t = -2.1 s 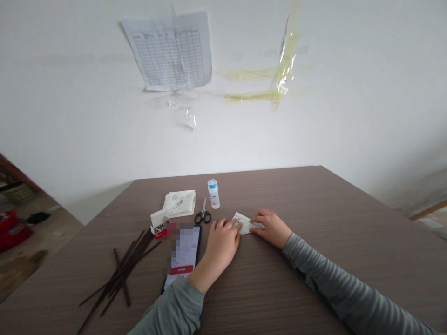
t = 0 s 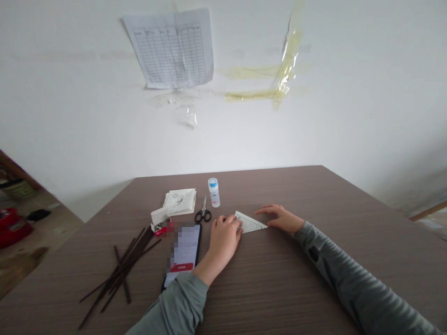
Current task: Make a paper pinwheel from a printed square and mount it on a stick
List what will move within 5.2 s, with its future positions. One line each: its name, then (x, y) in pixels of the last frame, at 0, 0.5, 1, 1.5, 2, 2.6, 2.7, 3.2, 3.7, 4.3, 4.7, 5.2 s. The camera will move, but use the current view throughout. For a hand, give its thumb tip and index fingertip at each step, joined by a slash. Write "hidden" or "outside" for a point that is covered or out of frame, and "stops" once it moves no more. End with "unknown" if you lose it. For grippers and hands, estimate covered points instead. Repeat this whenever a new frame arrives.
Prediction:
left hand: (237, 229)/(243, 227) (237, 229)/(242, 228) (229, 230)/(235, 225) (219, 232)/(229, 223) (212, 234)/(223, 222) (226, 232)/(233, 222) (230, 235)/(236, 226) (236, 231)/(236, 227) (231, 233)/(235, 226) (217, 236)/(228, 225) (214, 237)/(226, 225) (213, 234)/(223, 223)
right hand: (268, 225)/(253, 215) (246, 229)/(241, 218) (246, 230)/(241, 217) (245, 229)/(241, 217) (246, 229)/(242, 217) (248, 230)/(240, 220) (248, 229)/(240, 221) (239, 232)/(240, 220) (245, 233)/(242, 220) (261, 230)/(255, 219) (265, 229)/(259, 221) (263, 226)/(256, 219)

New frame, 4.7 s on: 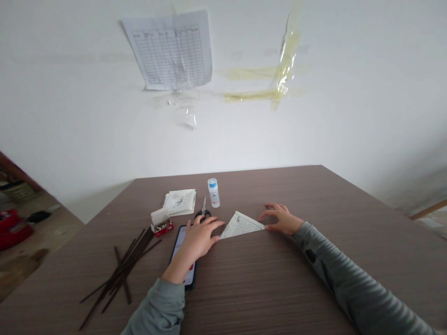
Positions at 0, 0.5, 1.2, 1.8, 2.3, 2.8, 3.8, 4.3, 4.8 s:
left hand: (213, 237)/(226, 225) (212, 234)/(223, 223) (235, 232)/(236, 227) (232, 234)/(233, 225) (220, 234)/(225, 225) (212, 235)/(219, 226) (222, 234)/(226, 221) (223, 233)/(228, 226) (222, 233)/(228, 224)
right hand: (264, 229)/(258, 221) (262, 225)/(255, 219) (243, 232)/(240, 222) (247, 233)/(242, 221) (257, 231)/(250, 220) (262, 230)/(256, 221) (251, 229)/(248, 221) stops

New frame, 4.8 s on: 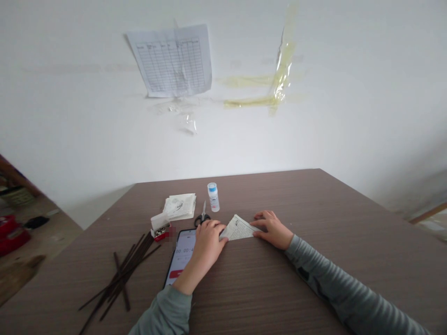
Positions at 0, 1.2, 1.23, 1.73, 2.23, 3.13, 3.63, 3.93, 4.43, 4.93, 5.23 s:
printed paper square: (238, 229) (240, 231) (240, 231) (240, 230) (242, 242) (241, 237) (241, 237) (241, 236) (241, 232) stops
left hand: (222, 238)/(227, 229) (224, 228)/(227, 234) (224, 228)/(227, 234) (226, 233)/(228, 237) (229, 249)/(229, 237) (234, 244)/(236, 228) (233, 244)/(236, 228) (232, 243)/(234, 228) (226, 234)/(228, 223) (201, 224)/(204, 221) (195, 226)/(199, 226)
right hand: (251, 234)/(246, 226) (250, 220)/(256, 234) (250, 220)/(257, 235) (250, 231)/(255, 238) unknown

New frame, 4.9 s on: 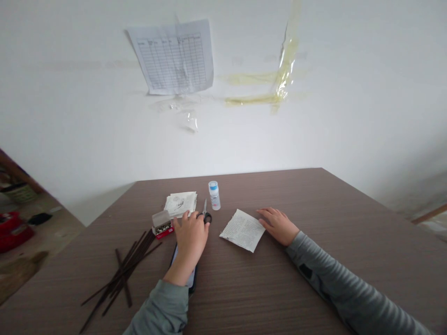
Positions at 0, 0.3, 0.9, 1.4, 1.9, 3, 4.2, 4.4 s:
small black-handled scissors: (205, 214) (205, 214) (205, 214) (210, 213) (220, 221) (236, 228) (255, 222) (260, 217)
left hand: (202, 222)/(205, 219) (196, 223)/(201, 224) (199, 222)/(204, 222) (206, 220)/(212, 223) (222, 230)/(226, 235) (234, 243)/(241, 244) (231, 243)/(231, 233) (231, 243)/(231, 233)
right hand: (260, 220)/(252, 213) (260, 220)/(254, 214) (259, 220)/(253, 216) (256, 224)/(251, 215) (249, 237)/(244, 222) (251, 238)/(243, 223) (264, 223)/(257, 223) (269, 220)/(263, 219)

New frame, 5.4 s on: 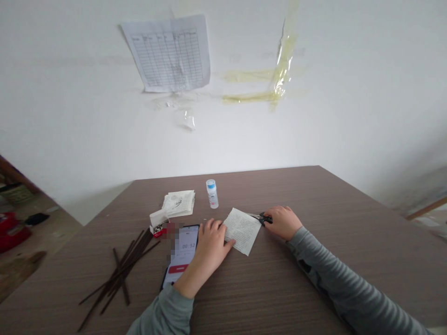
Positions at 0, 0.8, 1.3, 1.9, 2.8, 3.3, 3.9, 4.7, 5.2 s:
printed paper square: (241, 230) (242, 230) (243, 230) (245, 215) (243, 211) (239, 211) (228, 203) (219, 197) (218, 196)
small black-handled scissors: (260, 217) (257, 207) (254, 213) (263, 204) (269, 199) (270, 197) (256, 216) (244, 237) (242, 242)
left hand: (228, 240)/(228, 232) (228, 240)/(228, 233) (230, 240)/(230, 232) (225, 234)/(221, 223) (245, 231)/(235, 233) (242, 228)/(232, 231) (235, 221)/(224, 225) (228, 216)/(218, 220) (227, 216)/(216, 221)
right hand: (268, 221)/(262, 220) (262, 216)/(259, 214) (262, 221)/(255, 218) (263, 212)/(260, 208) (258, 206)/(263, 203) (258, 204)/(266, 206) (253, 227)/(257, 218) (239, 244)/(238, 243) (235, 257)/(237, 250)

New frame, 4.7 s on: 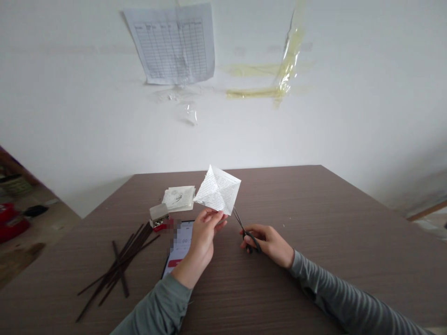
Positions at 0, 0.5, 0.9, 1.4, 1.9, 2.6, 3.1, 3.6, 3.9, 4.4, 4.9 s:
right hand: (238, 238)/(237, 237) (233, 252)/(235, 244) (232, 250)/(234, 244) (231, 250)/(234, 244) (231, 251)/(234, 244) (230, 251)/(234, 244) (230, 251)/(234, 245) (230, 250)/(235, 245) (230, 251)/(234, 246) (230, 252)/(234, 245) (230, 249)/(233, 242)

